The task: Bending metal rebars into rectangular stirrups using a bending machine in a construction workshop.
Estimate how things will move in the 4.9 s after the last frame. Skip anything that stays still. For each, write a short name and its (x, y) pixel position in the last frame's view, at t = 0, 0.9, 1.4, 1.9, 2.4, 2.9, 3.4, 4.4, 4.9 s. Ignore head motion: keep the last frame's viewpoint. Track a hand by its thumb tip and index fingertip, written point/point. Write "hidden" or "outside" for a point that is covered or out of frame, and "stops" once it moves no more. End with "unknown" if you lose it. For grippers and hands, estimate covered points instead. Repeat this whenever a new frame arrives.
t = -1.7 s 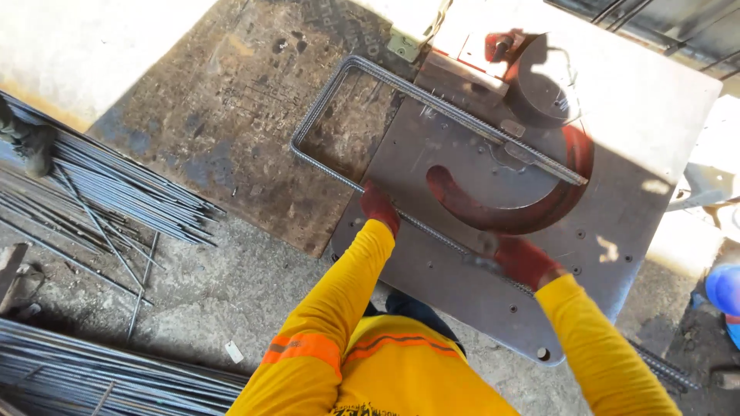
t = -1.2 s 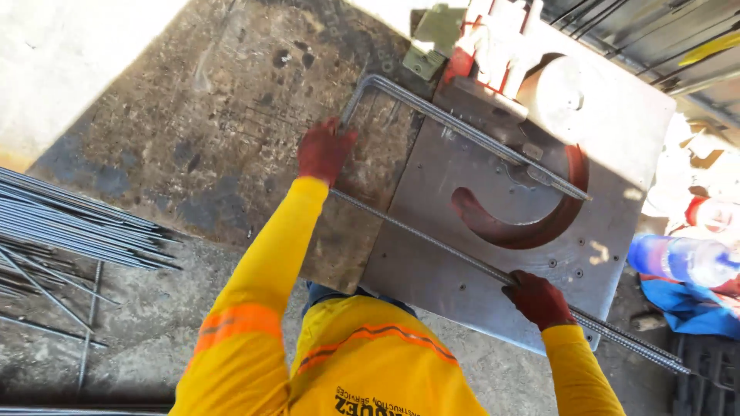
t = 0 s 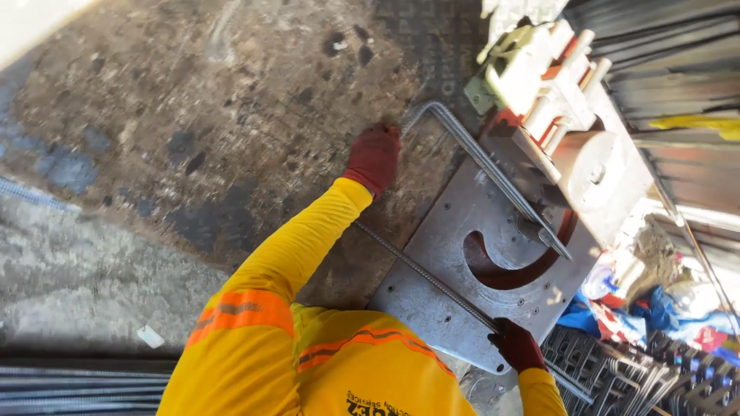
bundle of bent steel rebars: (460, 222) (481, 250) (484, 255) (489, 256) (501, 271) (492, 259) (501, 277) (496, 260) (503, 270)
left hand: (395, 140)/(394, 133) (481, 167)/(495, 116) (390, 137)/(386, 112) (393, 136)/(387, 115) (452, 251)/(453, 219) (446, 303)/(445, 287) (469, 328)/(461, 310) (461, 313)/(448, 296) (469, 317)/(457, 304)
right hand: (491, 336)/(493, 323) (510, 335)/(510, 334) (509, 344)/(509, 340) (506, 347)/(507, 338) (535, 373)/(537, 360) (562, 390)/(557, 387) (548, 384)/(541, 374) (548, 377)/(544, 372) (564, 386)/(561, 383)

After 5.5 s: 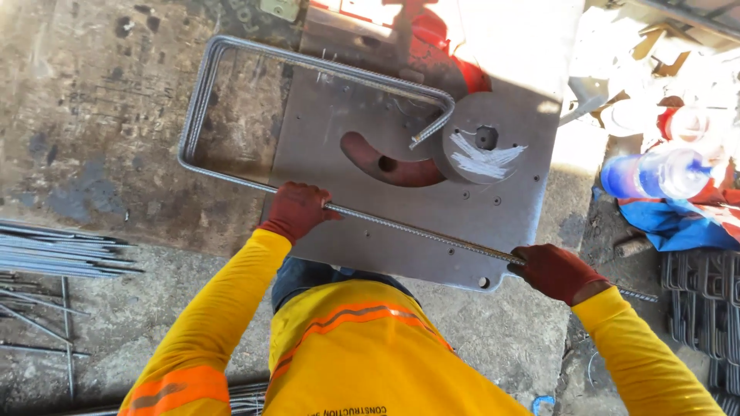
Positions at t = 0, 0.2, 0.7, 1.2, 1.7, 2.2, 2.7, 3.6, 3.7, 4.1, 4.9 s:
bundle of bent steel rebars: (330, 139) (327, 138) (322, 150) (307, 144) (325, 138) (340, 137) (336, 143) (297, 125) (293, 128) (282, 116) (268, 114)
left hand: (339, 217)/(324, 198) (336, 217)/(319, 203) (296, 89)/(290, 81) (276, 39)/(263, 22) (194, 125)/(185, 134) (233, 146)/(234, 153) (251, 156)/(254, 160) (202, 89)/(202, 92) (198, 90)/(199, 94) (188, 84)/(194, 92) (193, 73)/(200, 85)
right hand: (512, 271)/(519, 267) (513, 274)/(520, 273) (506, 309)/(509, 294) (469, 329)/(467, 298) (516, 166)/(523, 137) (516, 143)/(529, 131) (442, 200)/(440, 190) (316, 186)/(339, 192) (315, 180)/(337, 186) (348, 184)/(344, 187) (334, 167)/(336, 172)

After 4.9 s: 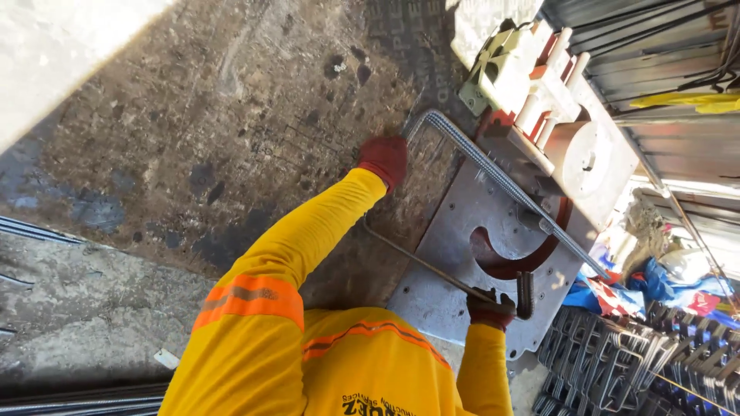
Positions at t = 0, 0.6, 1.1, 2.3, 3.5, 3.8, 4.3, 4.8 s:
bundle of bent steel rebars: (462, 214) (462, 211) (465, 219) (479, 220) (483, 253) (482, 257) (490, 260) (489, 257)
left hand: (402, 147)/(395, 153) (398, 148)/(391, 152) (395, 149)/(388, 146) (393, 145)/(377, 133) (475, 312)/(463, 288) (469, 310)/(460, 287) (466, 312)/(462, 275) (494, 260)/(494, 239)
right hand: (504, 279)/(498, 278) (497, 283)/(493, 281) (496, 285)/(493, 284) (532, 301)/(530, 300) (481, 347)/(489, 344) (470, 350)/(472, 347) (489, 353)/(491, 351) (481, 341)/(492, 338)

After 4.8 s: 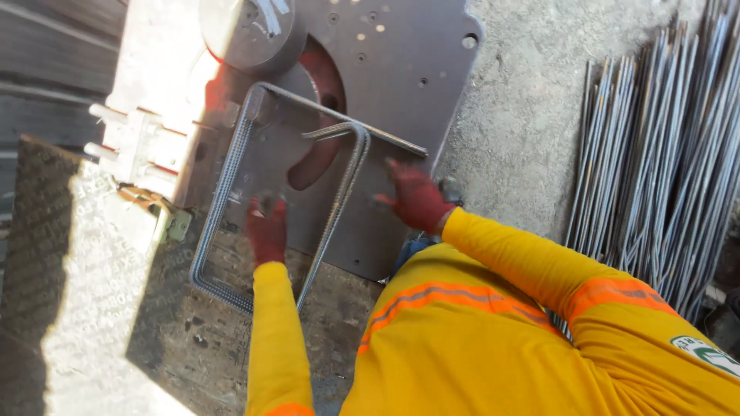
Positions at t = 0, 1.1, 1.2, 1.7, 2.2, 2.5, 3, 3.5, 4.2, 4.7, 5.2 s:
bundle of bent steel rebars: (289, 196) (285, 193) (285, 193) (298, 186) (328, 172) (335, 179) (337, 186) (327, 199) (321, 213) (311, 222) (313, 213)
left hand: (285, 200)/(269, 194) (238, 165)/(227, 169) (238, 163)/(227, 168) (235, 202)/(233, 188) (308, 229)/(304, 229) (296, 228)/(307, 226) (294, 231)/(316, 230) (287, 229)/(308, 228) (276, 242)/(301, 238) (255, 250)/(269, 245) (196, 239)/(165, 232)
right hand: (385, 194)/(390, 166) (339, 195)/(343, 196) (338, 196)/(342, 197) (333, 143)/(336, 136) (310, 110)/(308, 104) (311, 115)/(308, 90) (450, 216)/(445, 208) (424, 239)/(424, 247) (415, 252)/(416, 260) (412, 259)/(412, 271) (405, 260)/(411, 280)

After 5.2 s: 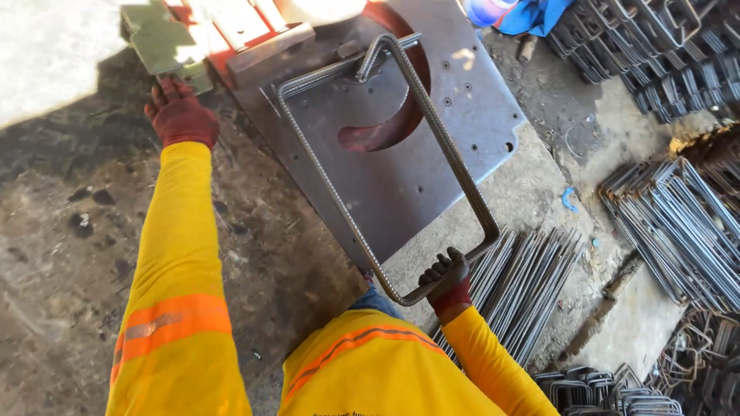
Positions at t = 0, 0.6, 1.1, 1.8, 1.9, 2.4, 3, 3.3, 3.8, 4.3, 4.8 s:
bundle of bent steel rebars: (387, 168) (384, 166) (384, 165) (378, 178) (377, 154) (386, 169) (394, 167) (391, 167) (386, 167) (361, 161) (386, 158)
left hand: (209, 112)/(178, 78) (314, 192)/(303, 169) (393, 243)/(391, 257) (383, 244)/(382, 253) (380, 244)/(380, 253) (387, 248)/(389, 260) (379, 230)/(383, 242) (379, 230)/(383, 241) (387, 235)/(385, 246) (385, 260)/(383, 260) (418, 260)/(413, 261)
right hand: (448, 249)/(450, 266) (455, 250)/(453, 262) (464, 254)/(461, 267) (459, 256)/(454, 267) (457, 255)/(451, 267) (515, 210)/(481, 224) (506, 207)/(478, 224) (501, 205)/(475, 223) (504, 208)/(478, 224) (511, 207)/(484, 222) (517, 184)/(497, 199)

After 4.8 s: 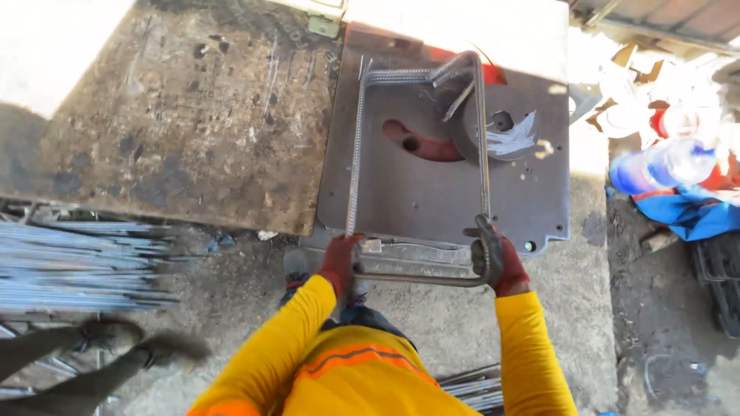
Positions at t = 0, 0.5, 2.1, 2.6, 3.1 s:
bundle of bent steel rebars: (420, 173) (355, 175) outside outside hidden
left hand: (361, 231)/(360, 236) (283, 279)/(285, 285) outside outside outside
right hand: (481, 215)/(462, 230) (349, 266)/(353, 261) unknown

